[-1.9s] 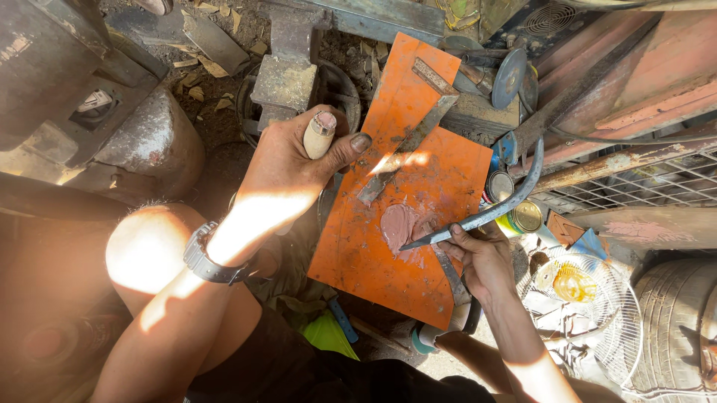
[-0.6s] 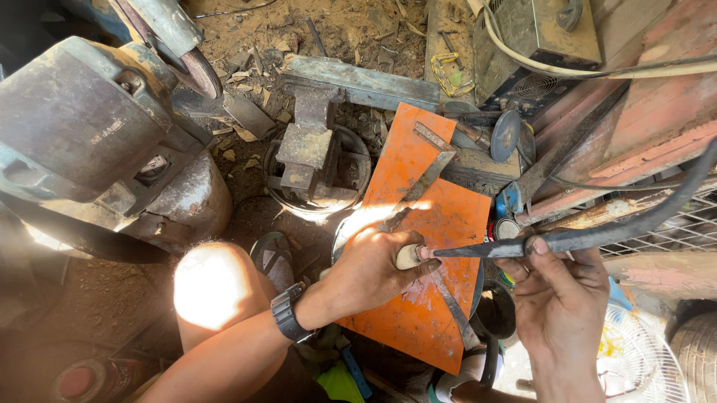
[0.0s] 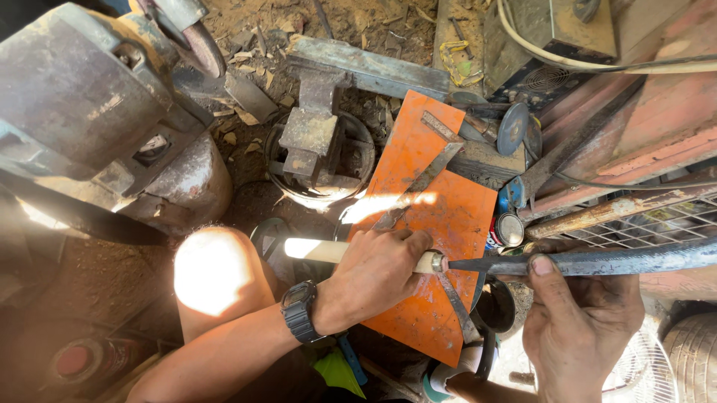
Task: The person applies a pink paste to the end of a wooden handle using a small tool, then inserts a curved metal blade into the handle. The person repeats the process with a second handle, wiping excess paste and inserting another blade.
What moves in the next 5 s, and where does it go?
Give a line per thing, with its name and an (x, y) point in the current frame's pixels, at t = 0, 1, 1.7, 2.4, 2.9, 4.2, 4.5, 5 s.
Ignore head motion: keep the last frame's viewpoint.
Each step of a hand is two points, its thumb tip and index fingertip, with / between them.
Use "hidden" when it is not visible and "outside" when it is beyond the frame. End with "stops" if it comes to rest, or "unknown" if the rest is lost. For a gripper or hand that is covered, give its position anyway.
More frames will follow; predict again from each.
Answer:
light wooden handle: (364, 255) (369, 267) (368, 271) (366, 277) (392, 279) (394, 295) (391, 296) (380, 295)
curved metal sickle blade: (616, 263) (623, 278) (624, 271) (619, 278) (464, 75) (366, 67) (353, 79) (355, 96)
left hand: (424, 270)/(420, 250) (426, 279)/(432, 255) (416, 280)/(423, 265) (420, 286)/(427, 265) (449, 255)/(429, 259) (344, 35)/(366, 58) (338, 42)/(360, 82) (343, 60)/(372, 98)
right hand: (543, 264)/(571, 242) (576, 276)/(610, 255) (557, 271)/(580, 257) (503, 283)/(526, 272) (380, 322)/(397, 262) (376, 326)/(367, 312) (366, 338)/(372, 330) (359, 342)/(357, 324)

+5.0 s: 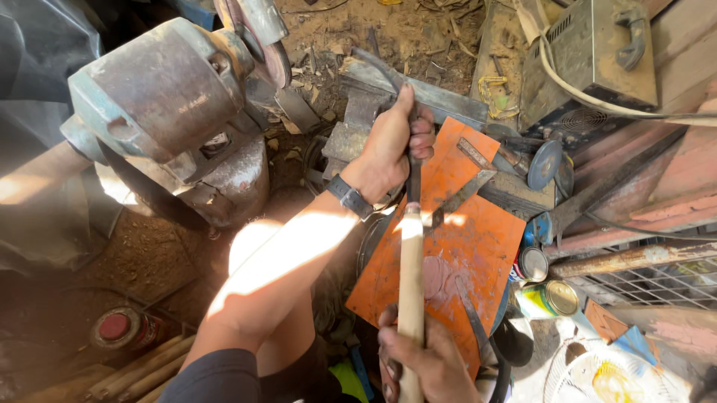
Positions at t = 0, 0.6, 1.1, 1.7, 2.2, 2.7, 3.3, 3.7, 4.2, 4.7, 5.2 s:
light wooden handle: (411, 300) (446, 280) (452, 279) (475, 257) (481, 183) (524, 25) (391, 127) (390, 111) (435, 38) (390, 108) (424, 69)
curved metal sickle blade: (410, 118) (411, 128) (422, 134) (676, 59) outside (544, 8) (451, 21) outside (431, 0) (433, 1) outside
left hand: (402, 86)/(423, 121) (368, 87)/(422, 118) (371, 90)/(426, 118) (371, 95)/(399, 113) (355, 87)/(378, 105) (325, 93)/(345, 96) (300, 97)/(311, 93) (298, 104)/(311, 100) (279, 95)/(291, 89) (294, 92)/(306, 89) (308, 100)/(319, 98)
right hand: (388, 341)/(385, 326) (464, 311)/(410, 297) (502, 296)/(419, 285) (452, 265)/(452, 247) (470, 146)/(473, 149) outside (378, 97)/(383, 107) (377, 82)/(381, 95) (391, 105)/(391, 107) (376, 93)/(382, 98) (380, 108)/(383, 110)

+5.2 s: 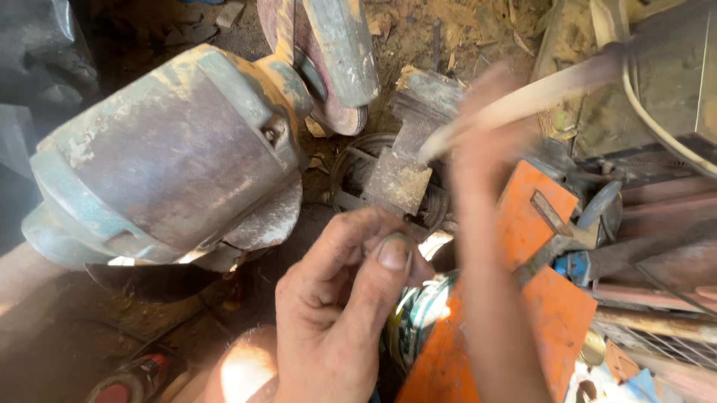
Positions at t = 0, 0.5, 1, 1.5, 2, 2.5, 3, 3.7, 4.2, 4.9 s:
light wooden handle: (504, 112) (511, 281) outside outside outside outside outside outside outside outside
curved metal sickle blade: (618, 29) outside outside (698, 251) (702, 324) (702, 321) outside outside outside outside
left hand: (392, 249)/(402, 229) (536, 315)/(516, 259) outside/(635, 396) (602, 379)/(612, 378) outside outside outside outside outside outside
right hand: (432, 150)/(433, 150) (476, 256)/(460, 262) outside outside outside (498, 397)/(492, 394) (531, 392)/(530, 384) outside outside outside

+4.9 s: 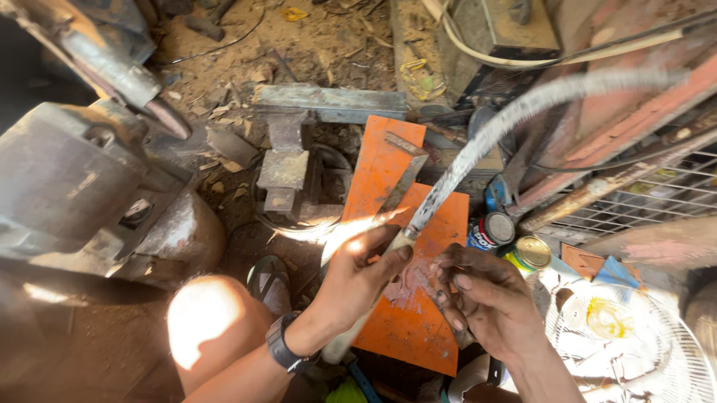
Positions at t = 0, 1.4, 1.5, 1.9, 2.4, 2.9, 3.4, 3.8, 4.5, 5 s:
light wooden handle: (370, 297) (373, 315) (372, 316) (370, 316) (372, 317) (371, 313) (372, 312) (371, 312) (370, 310) (371, 316)
curved metal sickle blade: (510, 115) (402, 117) (400, 117) (399, 123) (407, 126) (400, 126) (396, 125) (386, 127) (384, 128) (394, 124)
left hand: (406, 253)/(414, 240) (378, 229)/(397, 220) (380, 229)/(398, 219) (378, 229)/(396, 220) (384, 230)/(402, 222) (380, 229)/(396, 219) (378, 227)/(395, 213) (376, 223)/(390, 215) (374, 225)/(388, 218) (373, 229)/(391, 220)
right hand: (465, 281)/(446, 262) (410, 304)/(387, 278) (410, 305)/(388, 279) (415, 310)/(395, 289) (420, 298)/(390, 275) (410, 319)/(389, 300) (407, 322)/(392, 300) (408, 320)/(393, 296) (408, 334)/(378, 314) (402, 324)/(390, 288)

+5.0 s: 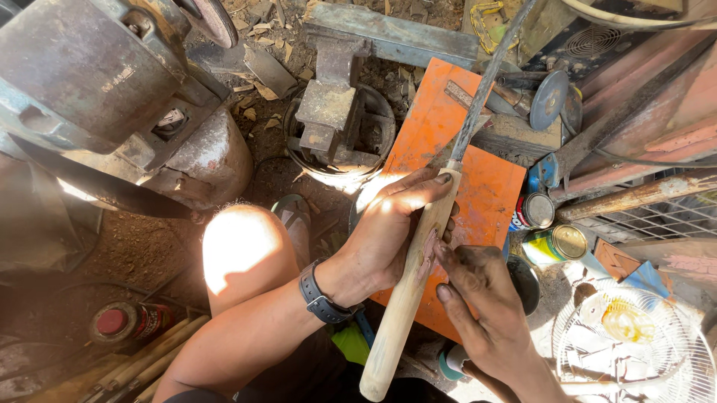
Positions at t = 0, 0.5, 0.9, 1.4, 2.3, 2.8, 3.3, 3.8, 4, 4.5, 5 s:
light wooden handle: (414, 280) (415, 279) (412, 282) (424, 273) (420, 250) (420, 262) (407, 276) (410, 277) (408, 277) (411, 272) (414, 268)
curved metal sickle blade: (495, 63) (502, 67) (521, 79) (610, 46) (688, 131) (588, 22) (527, 37) (538, 52) (535, 52) (525, 86) (542, 75)
left hand: (438, 186)/(455, 181) (446, 191)/(457, 184) (454, 198)/(457, 200) (466, 225)/(473, 212) (481, 253)/(477, 226) (466, 211)/(462, 182) (437, 173)/(458, 184) (444, 178)/(460, 189) (441, 179)/(460, 188) (442, 184)/(461, 203) (441, 190)/(459, 197)
right hand: (443, 294)/(439, 255) (451, 288)/(444, 258) (464, 279)/(435, 260) (503, 268)/(513, 209) (486, 282)/(506, 226) (496, 296)/(488, 258) (453, 291)/(457, 245) (448, 273)/(448, 236) (468, 273)/(452, 243) (516, 284)/(520, 291) (497, 288)/(494, 289)

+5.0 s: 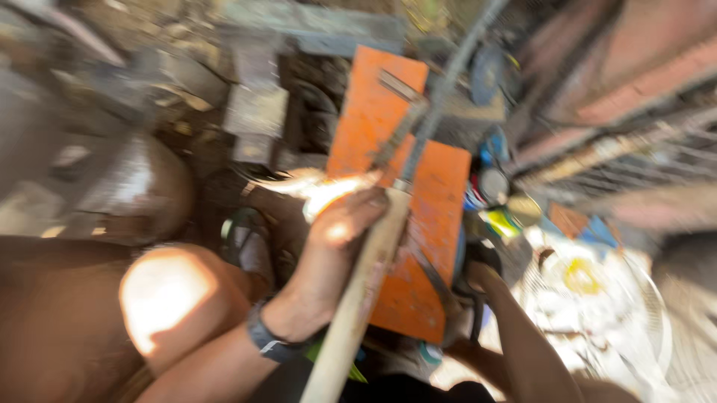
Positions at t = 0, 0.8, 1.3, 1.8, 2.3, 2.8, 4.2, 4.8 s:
light wooden handle: (361, 293) (360, 302) (365, 309) (362, 310) (361, 314) stops
curved metal sickle blade: (457, 65) (468, 17) (468, 42) (460, 46) (463, 60) (461, 70) (459, 73) (444, 65)
left hand: (376, 204)/(397, 206) (376, 204)/(400, 207) (382, 211)/(409, 213) (380, 209)/(403, 217) (383, 210)/(401, 225) (388, 210)/(405, 221) (385, 210)/(403, 224) (376, 204)/(397, 218)
right hand: (465, 266)/(463, 267) (484, 230)/(496, 191) (404, 320)/(423, 259) (401, 341)/(406, 280) (406, 313)/(400, 268) (398, 322)/(389, 270) (422, 335)/(401, 269) (419, 336)/(405, 264)

